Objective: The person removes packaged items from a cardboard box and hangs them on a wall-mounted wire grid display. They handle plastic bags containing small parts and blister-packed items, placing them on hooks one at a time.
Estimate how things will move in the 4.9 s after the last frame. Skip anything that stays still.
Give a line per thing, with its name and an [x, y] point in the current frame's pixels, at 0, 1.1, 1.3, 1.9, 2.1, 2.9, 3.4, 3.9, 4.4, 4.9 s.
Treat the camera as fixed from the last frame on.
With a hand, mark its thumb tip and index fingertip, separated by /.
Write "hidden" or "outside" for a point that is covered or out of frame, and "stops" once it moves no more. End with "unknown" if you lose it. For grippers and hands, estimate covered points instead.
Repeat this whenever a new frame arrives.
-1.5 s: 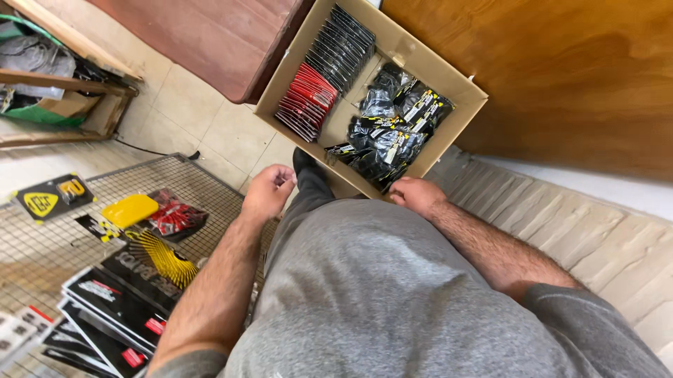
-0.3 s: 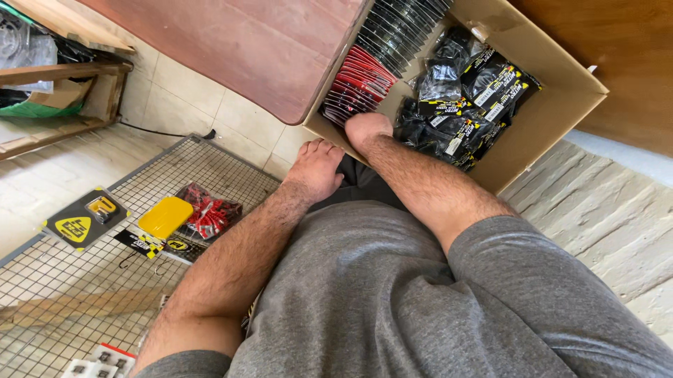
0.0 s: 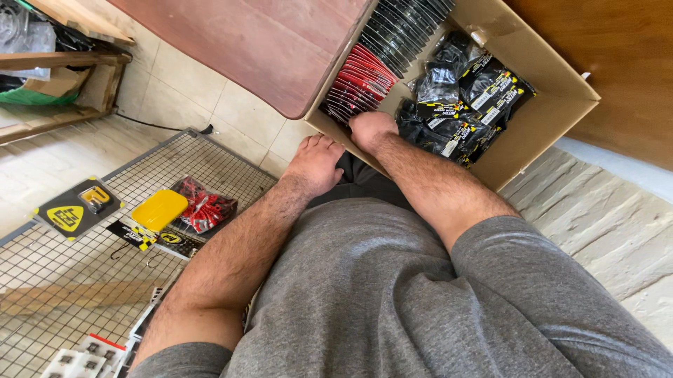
red and white blister pack of small valve seals: hidden hidden [353, 132] [396, 157] [393, 137] outside outside outside outside outside
small red blister card of valve seals: hidden hidden [351, 129] [390, 131] [363, 96] outside outside outside outside outside
left hand: [342, 174]/[340, 150] [340, 163]/[335, 151] [341, 161]/[338, 151] [371, 141]/[370, 128] [347, 105]/[354, 111] outside [289, 7]/[286, 7] outside outside outside
right hand: [355, 132]/[359, 134] [366, 134]/[373, 143] [375, 146]/[378, 147] [440, 148]/[447, 135] [407, 155]/[403, 141] [379, 15]/[382, 8] [365, 16]/outside [351, 6]/outside [370, 89]/[381, 78] [393, 171]/[399, 168]

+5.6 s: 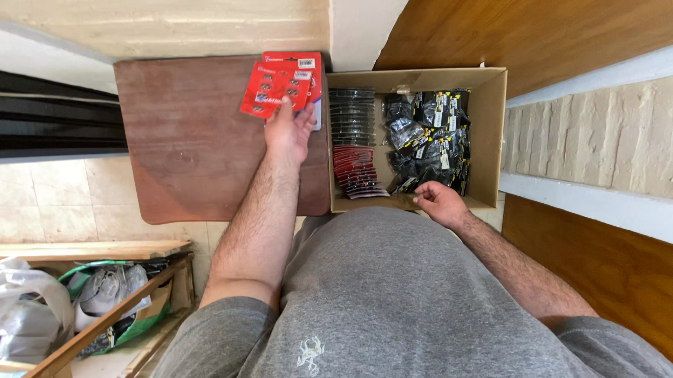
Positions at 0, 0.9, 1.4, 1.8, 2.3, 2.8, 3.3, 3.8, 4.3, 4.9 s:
red and white blister pack of ring seals: hidden hidden [364, 188] [388, 177] [277, 144] [270, 141] [278, 149] [267, 141] [269, 151] [196, 111]
red and white blister pack of ring seals: hidden hidden hidden hidden hidden [361, 187] [382, 178] [308, 167] [273, 154] [200, 106]
left hand: [284, 96]/[286, 103] [309, 153]/[310, 153] [353, 192]/[348, 185] [366, 188]/[356, 156] [261, 155]/[260, 155] [258, 150]/[258, 146] [258, 167]/[243, 159] [290, 179]/[288, 175] [258, 170]/[245, 157] [192, 121]/[181, 108]
right hand: [417, 202]/[416, 192] [385, 194]/[387, 190] [391, 192]/[393, 191] [421, 169]/[418, 173] [385, 192]/[388, 189] [382, 184]/[389, 190] [405, 175]/[405, 174] [334, 145]/[333, 142] [292, 169]/[300, 139] [302, 193]/[295, 174]

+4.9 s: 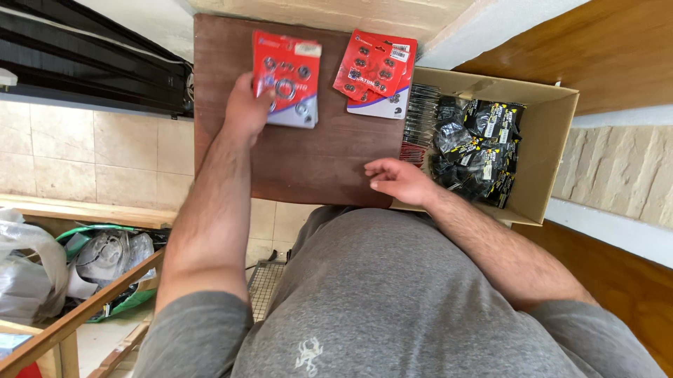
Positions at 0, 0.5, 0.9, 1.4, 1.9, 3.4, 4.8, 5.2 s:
red and white blister pack of ring seals: [286, 79] [307, 63] [310, 64] [310, 64] [310, 64] hidden hidden hidden
red and white blister pack of ring seals: hidden hidden [404, 183] [438, 184] [358, 136] [310, 59] stops
red and white blister pack of ring seals: hidden hidden hidden hidden hidden [410, 181] [382, 168] [311, 98]
left hand: [281, 93]/[269, 78] [294, 78]/[272, 54] [379, 175]/[380, 168] [410, 189]/[406, 171] [337, 152]/[333, 145] [372, 187]/[369, 178] [343, 178]/[350, 178] [291, 114]/[287, 113]
right hand: [374, 186]/[367, 165] [448, 184]/[449, 178] [425, 194]/[426, 194] [467, 190]/[466, 189] [444, 173]/[443, 156] [434, 189]/[432, 190] [434, 157]/[434, 172] [412, 181]/[406, 171]

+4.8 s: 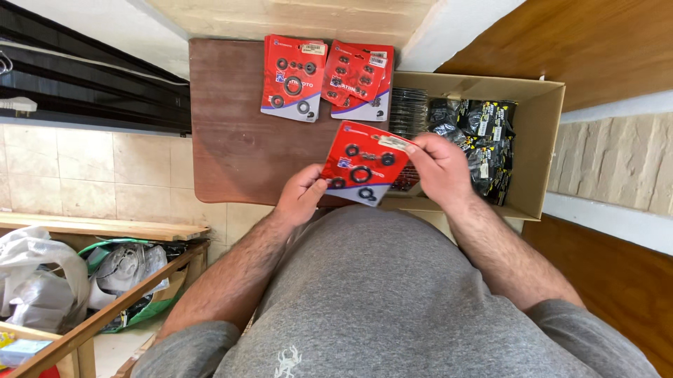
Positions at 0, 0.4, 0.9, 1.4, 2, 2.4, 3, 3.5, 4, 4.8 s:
red and white blister pack of ring seals: [364, 164] [300, 105] [301, 81] [300, 74] stops
red and white blister pack of ring seals: hidden hidden hidden hidden [401, 179] [415, 181] [378, 181] [218, 102] [241, 73] [242, 64]
left hand: [328, 175]/[336, 176] [281, 121]/[278, 121] [330, 112]/[289, 73] [335, 94]/[286, 58] [369, 162]/[360, 141] [370, 189]/[367, 176] [350, 193]/[347, 186] [205, 123]/[210, 123] [217, 89]/[212, 89] [345, 180]/[343, 174]
right hand: [409, 150]/[410, 164] [394, 176]/[388, 167] [426, 209]/[421, 200] [437, 212]/[434, 205] [418, 186]/[420, 181] [439, 182]/[437, 186] [422, 157]/[419, 160] [393, 188]/[386, 175] [422, 212]/[423, 208] [423, 182]/[428, 186]

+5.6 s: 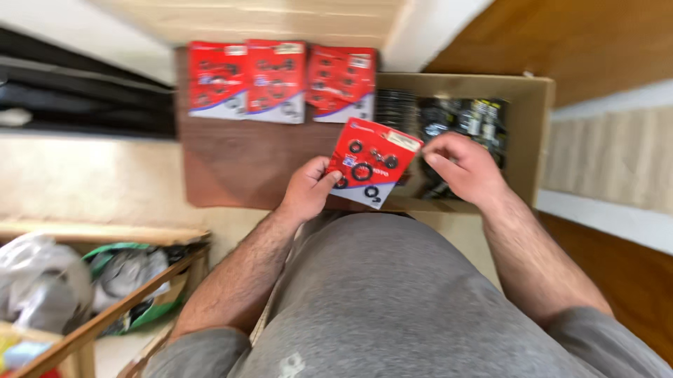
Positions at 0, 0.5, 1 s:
red and white blister pack of ring seals: [370, 164] [210, 84] [222, 80]
left hand: [339, 173]/[341, 171] [193, 98]/[193, 95] [236, 111]/[223, 107]
right hand: [430, 155]/[427, 155] [401, 197]/[400, 187] [416, 195]/[421, 192]

